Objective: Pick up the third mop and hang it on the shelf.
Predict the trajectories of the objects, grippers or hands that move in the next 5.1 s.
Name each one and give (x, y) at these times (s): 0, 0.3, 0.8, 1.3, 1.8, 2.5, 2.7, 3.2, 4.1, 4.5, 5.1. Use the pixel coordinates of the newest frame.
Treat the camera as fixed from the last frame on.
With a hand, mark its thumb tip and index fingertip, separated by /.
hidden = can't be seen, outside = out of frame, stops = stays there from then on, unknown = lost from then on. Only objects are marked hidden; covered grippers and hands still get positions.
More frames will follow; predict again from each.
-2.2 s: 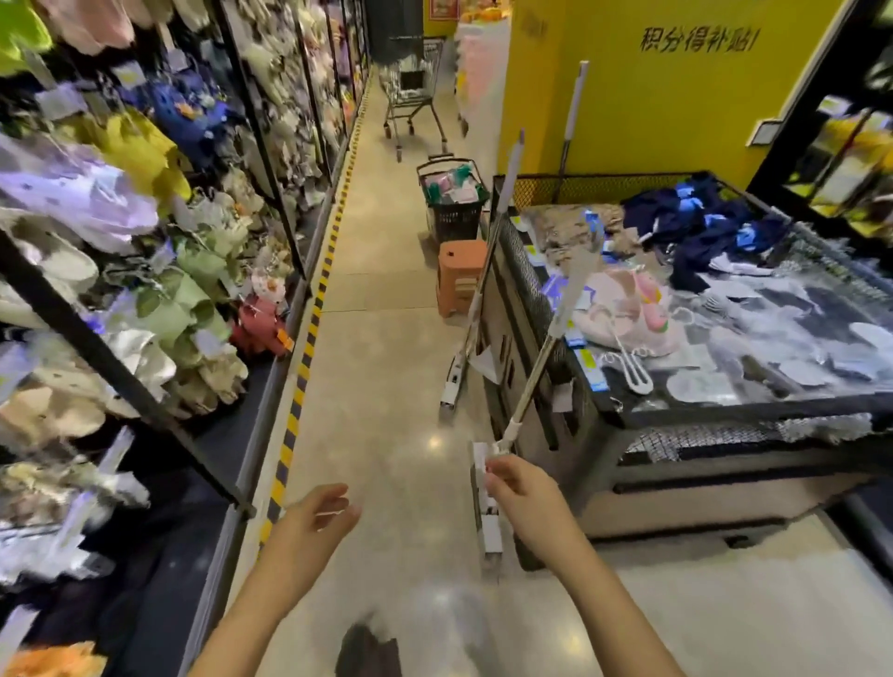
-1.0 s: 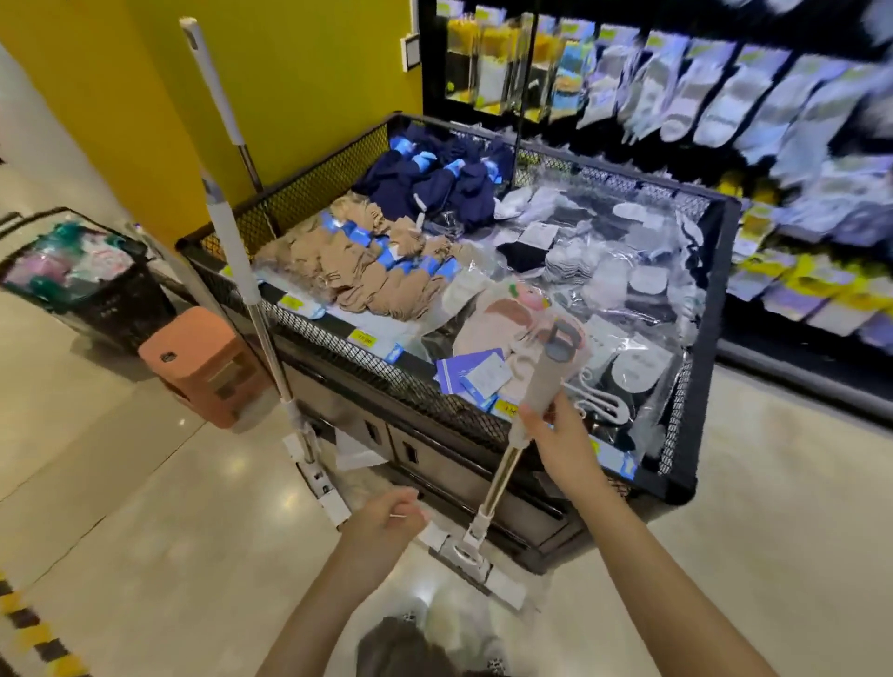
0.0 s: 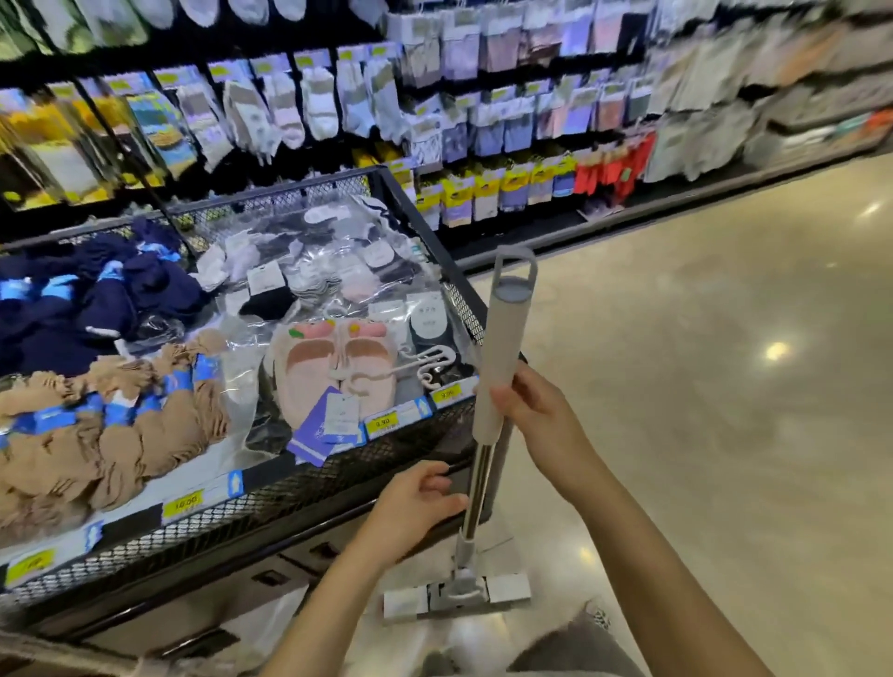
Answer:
flat mop with white grip and steel pole: (481, 468) (594, 428) outside outside outside outside outside outside outside hidden hidden
left hand: (467, 496)/(451, 468) (601, 457)/(586, 444) (869, 412)/(886, 415) outside outside outside outside outside outside unknown
right hand: (488, 386)/(479, 374) (629, 327)/(611, 331) outside outside outside outside outside outside unknown

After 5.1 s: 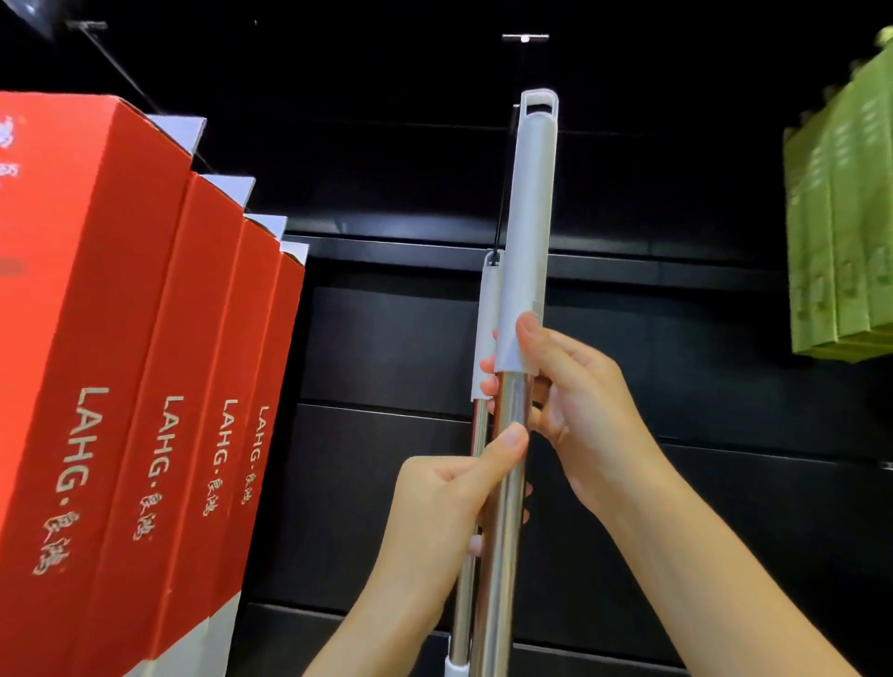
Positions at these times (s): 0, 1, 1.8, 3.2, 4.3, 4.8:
flat mop with white grip and steel pole: (508, 468) (480, 432) (476, 460) (466, 477) (473, 524) (484, 594)
left hand: (520, 430)/(527, 496) (498, 401)/(512, 456) (501, 450)/(506, 469) (483, 481)/(479, 453) (464, 561)/(445, 521) outside
right hand: (521, 316)/(494, 328) (495, 312)/(474, 328) (489, 343)/(478, 348) (476, 369)/(479, 365) (486, 501)/(483, 488) outside

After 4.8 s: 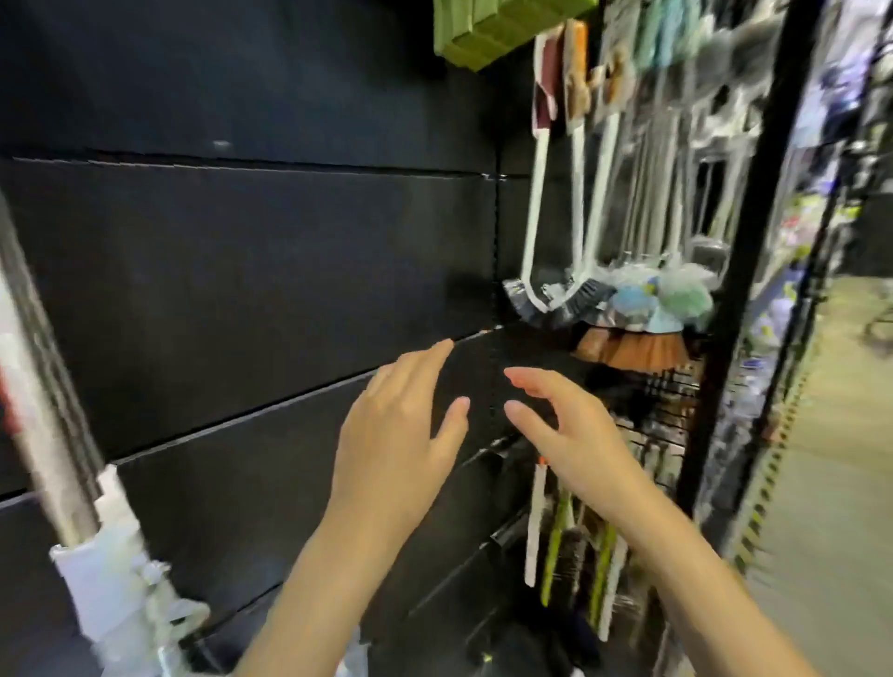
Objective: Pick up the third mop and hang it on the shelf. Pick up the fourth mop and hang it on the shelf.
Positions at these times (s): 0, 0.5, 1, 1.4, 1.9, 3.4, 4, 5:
left hand: (468, 392)/(452, 335) outside outside outside outside outside outside outside
right hand: (506, 399)/(500, 361) outside outside outside outside outside outside outside

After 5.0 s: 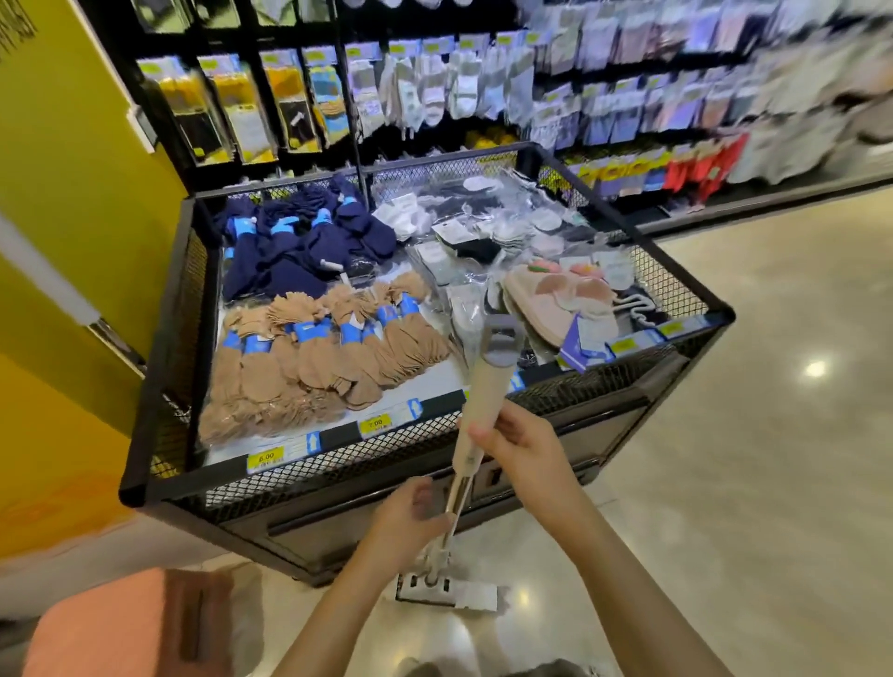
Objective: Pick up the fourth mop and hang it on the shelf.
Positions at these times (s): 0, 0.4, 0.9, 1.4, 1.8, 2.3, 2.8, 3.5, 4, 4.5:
flat mop with logo on white grip and steel pole: (458, 500) (574, 481) (777, 495) outside outside outside outside outside outside outside
left hand: (454, 518)/(434, 479) (609, 493)/(611, 470) (883, 490)/(877, 486) outside outside outside outside outside outside outside
right hand: (466, 425)/(460, 419) (671, 353)/(651, 356) outside outside outside outside outside outside outside outside

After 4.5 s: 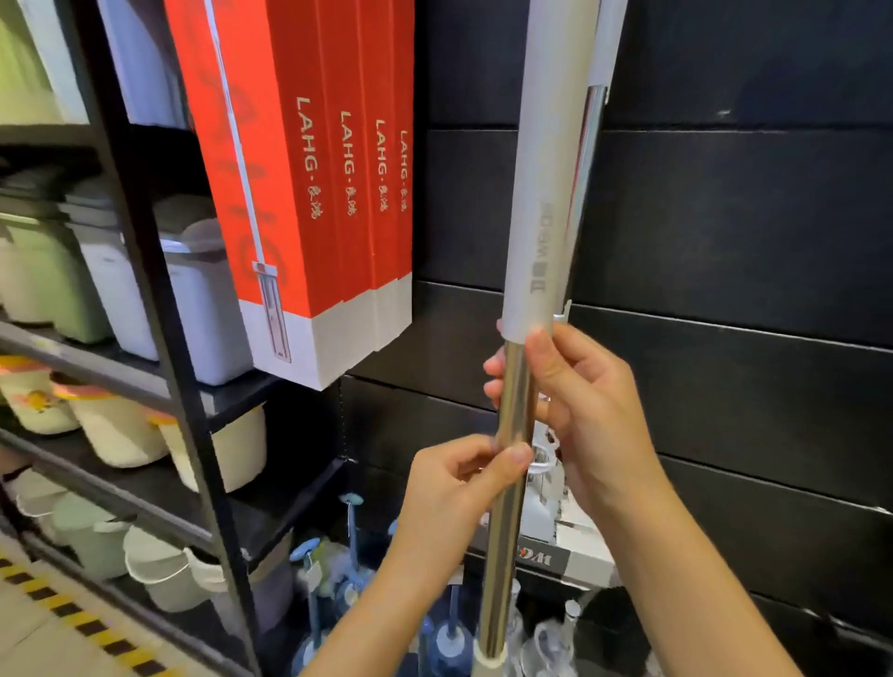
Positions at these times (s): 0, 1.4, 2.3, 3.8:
flat mop with logo on white grip and steel pole: (512, 440) (565, 118) (577, 114) (579, 182)
left hand: (530, 449)/(534, 472) (580, 118)/(585, 180) (582, 114)/(592, 160) (590, 141)/(598, 165)
right hand: (530, 332)/(495, 331) (580, 5)/(556, 41) (591, 18)/(579, 37) (594, 65)/(590, 78)

